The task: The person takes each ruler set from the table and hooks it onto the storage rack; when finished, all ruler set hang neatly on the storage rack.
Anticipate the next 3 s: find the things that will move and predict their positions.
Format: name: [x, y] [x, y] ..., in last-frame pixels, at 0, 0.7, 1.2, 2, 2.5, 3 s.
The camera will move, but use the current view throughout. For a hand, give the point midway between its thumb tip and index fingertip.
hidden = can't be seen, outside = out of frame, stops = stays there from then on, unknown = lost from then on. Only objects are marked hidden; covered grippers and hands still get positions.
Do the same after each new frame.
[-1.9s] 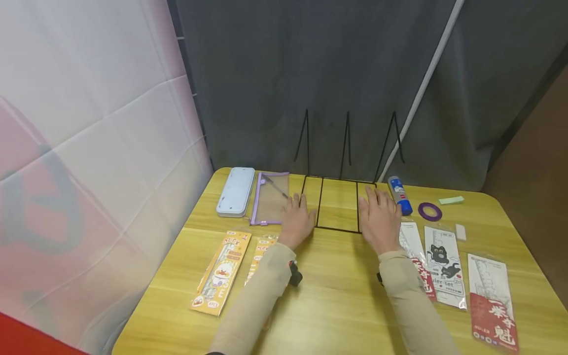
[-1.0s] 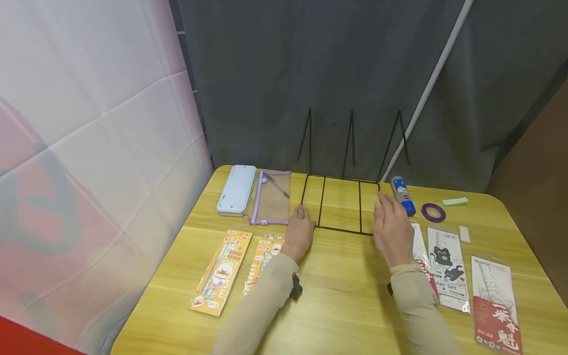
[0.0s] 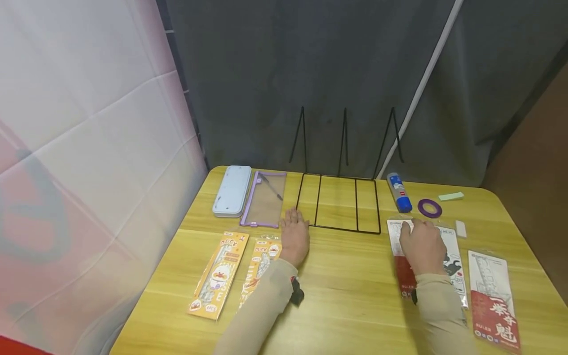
red and white ruler set: [402, 259] [403, 258] [404, 248] [415, 212] [409, 195] [400, 173]
right hand: [395, 222] [403, 249] [404, 232] [423, 201] [416, 184] [402, 160]

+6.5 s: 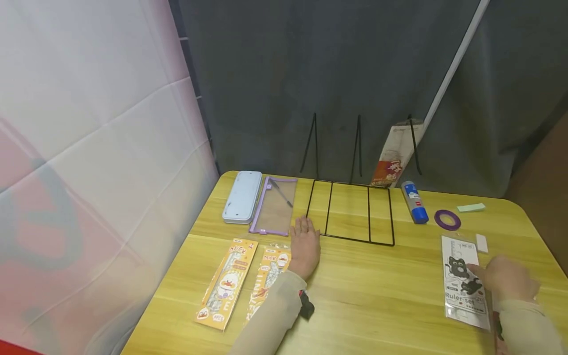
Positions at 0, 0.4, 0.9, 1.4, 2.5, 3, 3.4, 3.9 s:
black cat ruler set: [464, 280] [463, 279] [457, 281] [455, 274] [387, 227] [378, 201] [372, 177] hidden

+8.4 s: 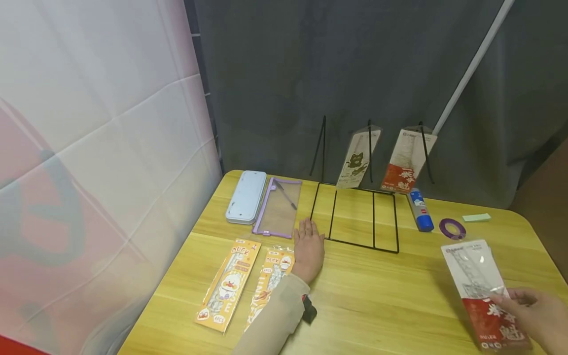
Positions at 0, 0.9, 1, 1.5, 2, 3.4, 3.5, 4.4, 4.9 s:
red and white ruler set: hidden [347, 224] [344, 223] [338, 215] [333, 184] [325, 159] [325, 158] [323, 153] [323, 153]

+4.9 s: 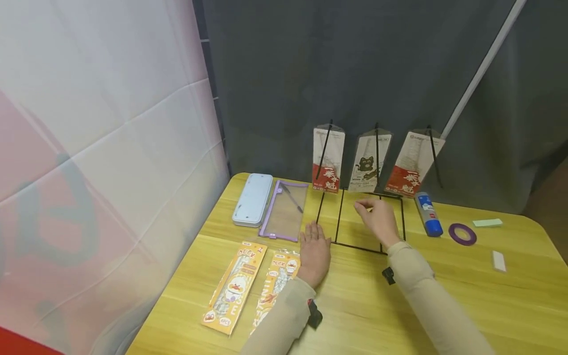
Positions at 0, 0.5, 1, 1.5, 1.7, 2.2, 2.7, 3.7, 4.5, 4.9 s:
orange duck ruler set: [276, 284] [276, 284] [276, 284] [276, 284] [276, 284] [276, 284] [282, 288] [296, 305] [303, 249] [302, 226]
right hand: [341, 202] [375, 238] [387, 243] stops

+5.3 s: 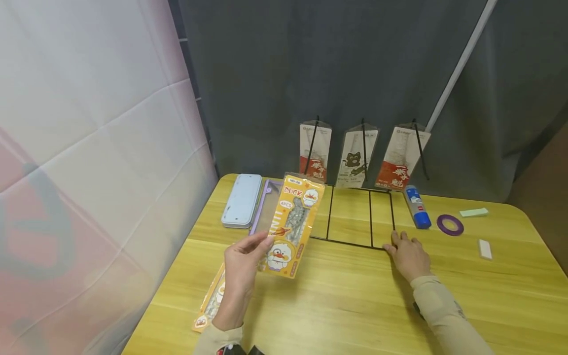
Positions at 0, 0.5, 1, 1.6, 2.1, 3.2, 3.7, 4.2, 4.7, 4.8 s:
orange duck ruler set: [292, 226] [294, 226] [300, 208] [309, 173] [313, 167] [316, 158] stops
left hand: [258, 235] [258, 235] [266, 217] [279, 181] [285, 178] [289, 178] [272, 208] [217, 274] [210, 303] [210, 306]

